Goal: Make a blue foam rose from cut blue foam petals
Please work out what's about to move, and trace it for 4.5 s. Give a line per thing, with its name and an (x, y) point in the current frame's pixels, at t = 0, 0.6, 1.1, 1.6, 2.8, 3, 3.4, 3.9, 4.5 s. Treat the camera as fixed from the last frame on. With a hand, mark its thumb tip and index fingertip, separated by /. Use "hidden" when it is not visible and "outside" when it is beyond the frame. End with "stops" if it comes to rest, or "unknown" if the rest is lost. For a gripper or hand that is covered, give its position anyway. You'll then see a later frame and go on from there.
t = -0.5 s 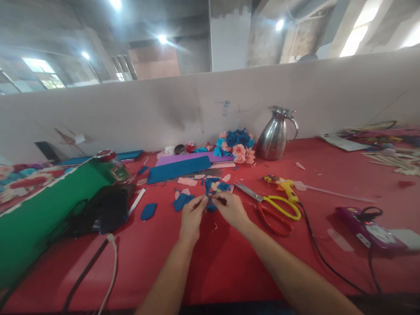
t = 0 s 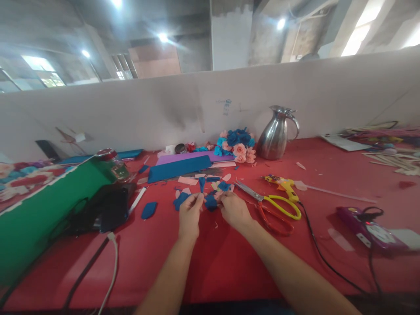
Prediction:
blue foam rose bud on a stem: (202, 185) (206, 186) (193, 182) (199, 184) (197, 184) (198, 184) (201, 185) (201, 185) (199, 189)
blue foam petal: hidden hidden hidden hidden (209, 201) (209, 201) (211, 201) (210, 191) (210, 194)
left hand: (203, 194)/(205, 196) (208, 196)/(209, 198) (199, 192)/(199, 195) (204, 194)/(202, 195) (202, 193)/(201, 196) (203, 194)/(202, 196) (206, 196)/(204, 198) (204, 193)/(203, 197) (211, 197)/(207, 197)
right hand: (221, 205)/(218, 204) (209, 204)/(208, 197) (213, 201)/(210, 206) (213, 202)/(210, 205) (217, 205)/(214, 204) (219, 203)/(215, 204) (219, 204)/(216, 204) (215, 194)/(220, 198) (208, 200)/(212, 202)

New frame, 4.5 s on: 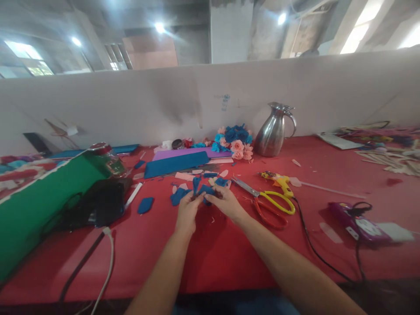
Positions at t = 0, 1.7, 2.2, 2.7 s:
blue foam rose bud on a stem: (196, 185) (204, 194) (214, 203) (220, 206)
yellow hot glue gun: (281, 181) hidden (272, 176) (256, 206)
left hand: (208, 192)/(204, 193) (217, 202)/(209, 206) (221, 218)/(215, 212) (220, 221)/(214, 212)

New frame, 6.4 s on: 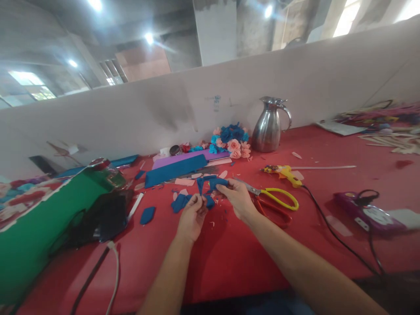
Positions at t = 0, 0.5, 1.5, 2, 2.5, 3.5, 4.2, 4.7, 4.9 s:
blue foam rose bud on a stem: (200, 186) (207, 187) (210, 191) (208, 191) (207, 190) (209, 188) stops
blue foam petal: (219, 183) (218, 185) (216, 188) stops
left hand: (205, 196)/(200, 203) (206, 196)/(203, 204) (212, 198)/(210, 202) (208, 198)/(204, 205) (208, 198)/(205, 205) (210, 199)/(211, 203) (206, 197)/(208, 199) stops
right hand: (216, 185)/(217, 185) (212, 193)/(213, 194) (213, 196)/(212, 196) (215, 191)/(215, 193) (219, 187)/(217, 190) (210, 196)/(212, 196) stops

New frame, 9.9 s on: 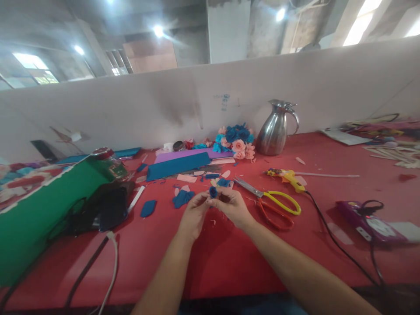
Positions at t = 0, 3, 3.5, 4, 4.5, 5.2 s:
blue foam rose bud on a stem: (213, 192) (214, 188) (215, 189) (217, 186) (212, 191) (198, 186)
right hand: (208, 202)/(209, 200) (208, 200)/(212, 204) (210, 199)/(218, 205) (210, 197)/(218, 204) (210, 199)/(215, 206) (211, 200)/(209, 199)

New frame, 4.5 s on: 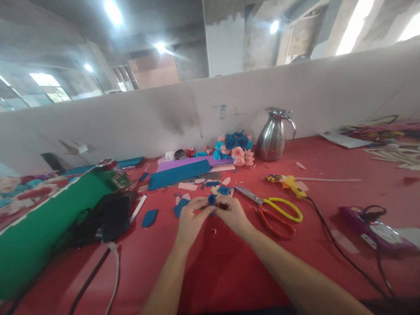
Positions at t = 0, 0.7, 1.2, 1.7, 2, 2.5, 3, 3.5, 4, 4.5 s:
blue foam rose bud on a stem: (212, 199) (199, 194) (188, 193) (193, 197) (195, 198) (198, 200) (200, 202) (200, 202) (196, 200) (192, 199)
left hand: (214, 208)/(215, 205) (202, 205)/(204, 204) (193, 200)/(194, 201) (203, 207)/(201, 208) (203, 208)/(202, 209) (206, 208)/(207, 208) (211, 209)/(211, 206) (207, 208)/(209, 206) (207, 206)/(206, 207) (205, 204)/(203, 207)
right hand: (210, 208)/(215, 214) (211, 208)/(209, 207) (216, 213)/(212, 209) (218, 208)/(213, 206) (218, 210)/(214, 212) (215, 205)/(212, 206) (213, 208)/(209, 207) (213, 210)/(209, 209) (213, 209)/(209, 209) (214, 202)/(217, 204)

